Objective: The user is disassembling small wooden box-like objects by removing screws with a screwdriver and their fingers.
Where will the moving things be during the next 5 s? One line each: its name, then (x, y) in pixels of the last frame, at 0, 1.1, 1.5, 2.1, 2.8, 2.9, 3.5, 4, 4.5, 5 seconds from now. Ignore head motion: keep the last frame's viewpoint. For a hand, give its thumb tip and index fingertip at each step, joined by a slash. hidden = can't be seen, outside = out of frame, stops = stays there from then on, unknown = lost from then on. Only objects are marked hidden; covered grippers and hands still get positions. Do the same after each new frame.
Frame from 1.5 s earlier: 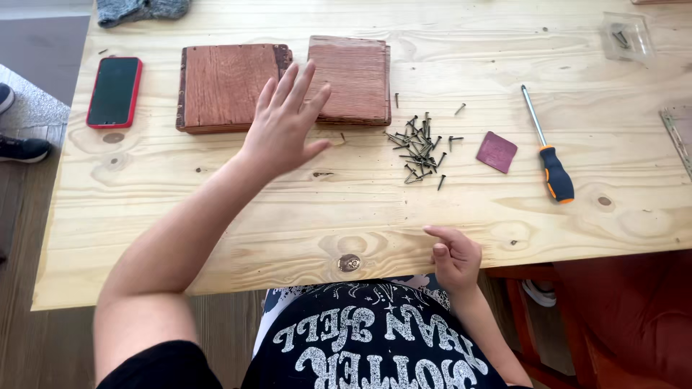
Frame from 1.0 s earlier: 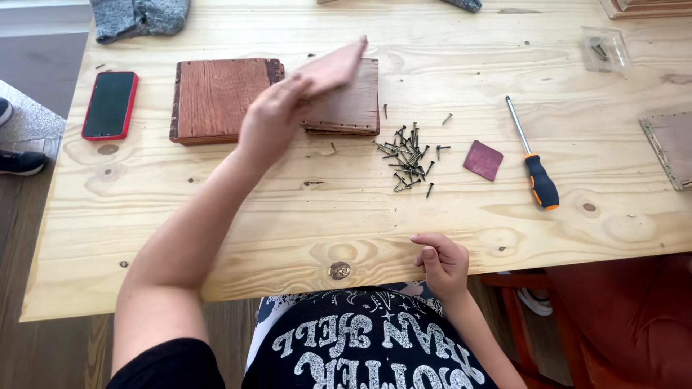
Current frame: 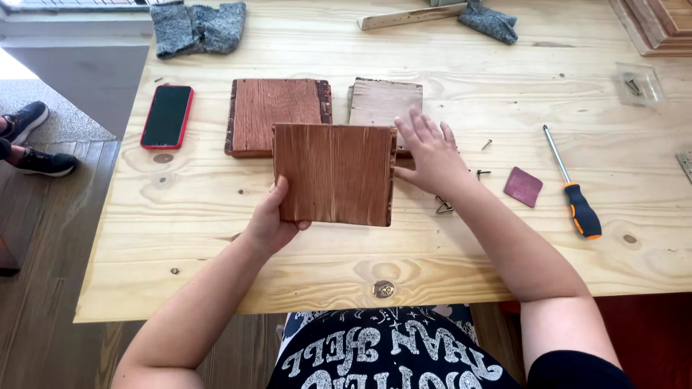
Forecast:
reddish-brown wooden panel: (334, 175) (350, 183) (351, 186) (358, 190) (356, 192) (355, 196) (348, 203) (358, 209) (354, 202) (352, 194)
light wooden panel with greenish edge: (385, 111) (385, 111) (387, 113) (519, 138) (465, 226) (462, 239) (441, 231) stops
left hand: (283, 175)/(304, 175) (317, 197)/(317, 193) (321, 204)/(316, 201) (325, 209)/(314, 209) (325, 209)/(314, 205) (326, 212)/(316, 206) (321, 214)/(314, 180) (357, 219)/(352, 191) (375, 210)/(375, 189) (389, 208)/(383, 183)
right hand: (395, 171)/(398, 122) (410, 158)/(403, 122) (406, 147)/(406, 121) (553, 184)/(538, 186) (475, 271)/(482, 265) (459, 272)/(470, 262) (441, 267)/(439, 259) (443, 269)/(440, 262) (444, 270)/(442, 260) (439, 277)/(440, 259)

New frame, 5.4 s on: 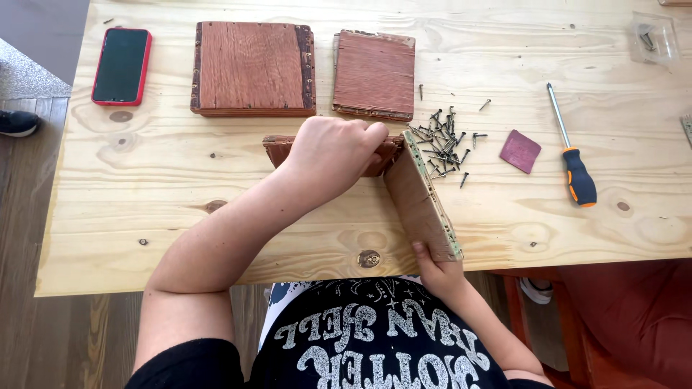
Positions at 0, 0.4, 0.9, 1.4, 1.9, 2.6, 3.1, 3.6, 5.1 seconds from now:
light wooden panel with greenish edge: (423, 198) (418, 195) (419, 195) (417, 196) (413, 195) (412, 195) (407, 197) (405, 197) (414, 199)
left hand: (370, 158)/(366, 143) (369, 155)/(365, 139) (370, 153)/(370, 132) (368, 150)/(379, 123) (376, 155)/(385, 124) (372, 151)/(379, 124) (375, 150)/(379, 125) (375, 151)/(400, 112) (371, 137)/(409, 107)
right hand: (419, 244)/(420, 218) (406, 251)/(412, 220) (407, 253)/(404, 238) (405, 249)/(402, 229) (400, 251)/(398, 230) (401, 249)/(395, 229) (388, 259)/(394, 231) (387, 259)/(400, 223) (393, 255)/(393, 235)

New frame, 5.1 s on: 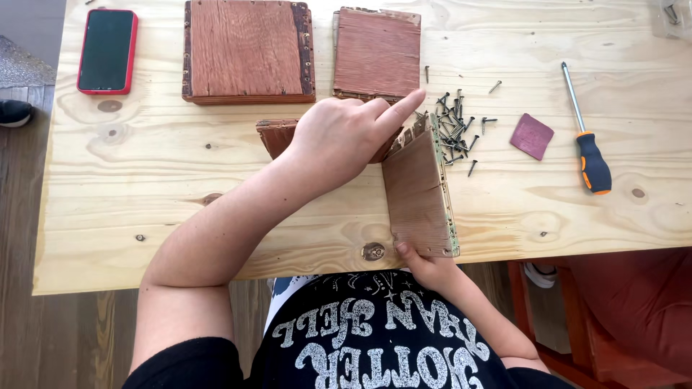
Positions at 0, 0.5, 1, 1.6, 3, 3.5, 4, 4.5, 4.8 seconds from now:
light wooden panel with greenish edge: (421, 188) (422, 186) (418, 187) (410, 189) stops
left hand: (376, 126)/(418, 93) (371, 126)/(408, 101) (368, 126)/(414, 90) (375, 129)/(416, 108) (374, 126)/(420, 111) (380, 127)/(416, 111) (379, 127)/(415, 112) (390, 122)/(406, 115) (388, 130)/(400, 122)
right hand: (398, 246)/(398, 225) (405, 242)/(397, 226) (405, 244)/(397, 227) (394, 251)/(397, 227) (456, 290)/(437, 279) (380, 290)/(436, 196) (378, 263)/(414, 201) (387, 247)/(408, 203) (388, 248)/(401, 210)

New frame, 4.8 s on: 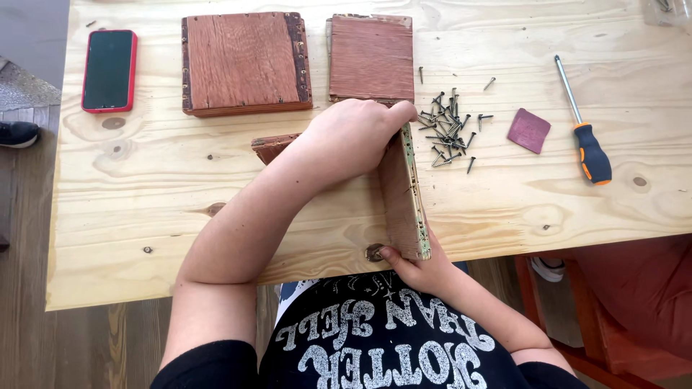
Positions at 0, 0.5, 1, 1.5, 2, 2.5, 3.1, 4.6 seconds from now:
left hand: (381, 134)/(392, 125) (376, 131)/(401, 126) (379, 128)/(402, 121) (402, 139)/(394, 129) (382, 135)/(397, 115) (385, 139)/(390, 118) (384, 140)/(393, 122) (379, 139)/(392, 128)
right hand: (389, 249)/(400, 211) (451, 237)/(437, 158) (426, 109)/(387, 112) (433, 126)/(396, 99) (433, 180)/(391, 112) (433, 202)/(394, 123) (426, 202)/(392, 121) (445, 147)/(451, 140)

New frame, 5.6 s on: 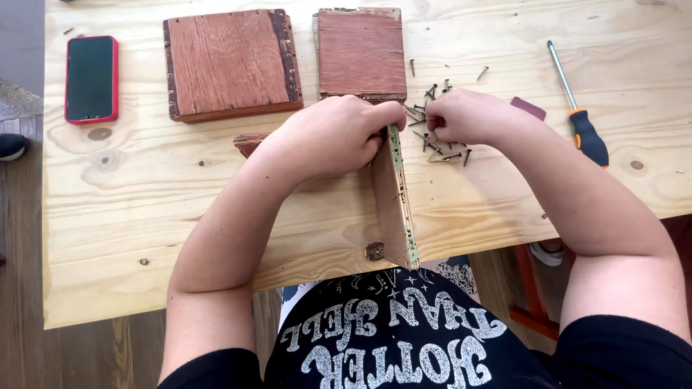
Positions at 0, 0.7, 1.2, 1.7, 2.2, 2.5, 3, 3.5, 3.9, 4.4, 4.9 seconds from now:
dark metal screw: hidden hidden hidden hidden hidden hidden (429, 106) (408, 133) (404, 131) (406, 127) (398, 131)
right hand: (442, 132)/(437, 131) (427, 127)/(434, 125) (430, 123)/(434, 116) (431, 120)/(431, 117) (429, 130)/(433, 119) (431, 126)/(433, 123) (432, 119)/(429, 96) (420, 127)/(417, 123) (408, 121)/(407, 116) (414, 125)/(408, 120) (401, 133)/(403, 125)

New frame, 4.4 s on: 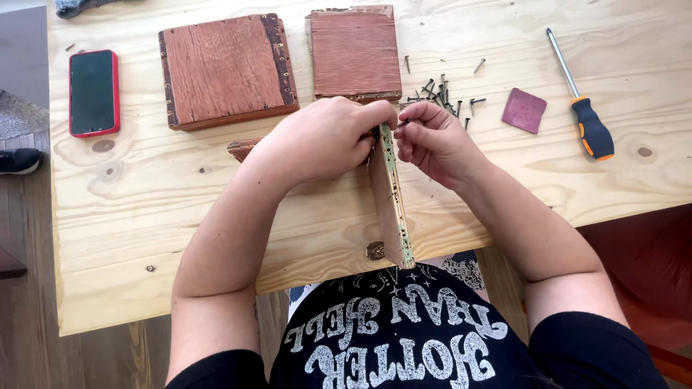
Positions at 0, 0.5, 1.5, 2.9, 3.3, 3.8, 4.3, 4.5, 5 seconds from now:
reddish-brown wooden panel: (302, 150) (301, 150) (300, 149) (308, 144) (316, 132) (341, 129) (312, 136) (303, 142) (301, 151)
dark metal screw: (401, 124) (394, 128) (394, 126) (392, 125) (383, 130) (384, 129) (383, 128) (388, 124) hidden
left hand: (365, 141)/(373, 128) (368, 139)/(371, 123) (367, 141)/(373, 121) (364, 139)/(381, 122) (361, 132)/(381, 120) (384, 153)/(387, 124) (389, 161)/(382, 123) (377, 156)/(382, 121) (371, 145)/(375, 126)
right hand: (409, 122)/(403, 117) (396, 131)/(399, 122) (399, 126)/(400, 120) (402, 125)/(403, 118) (390, 132)/(391, 127) (390, 131)/(393, 126) (387, 134)/(388, 125) (387, 133)/(390, 123) (395, 131)/(396, 125)

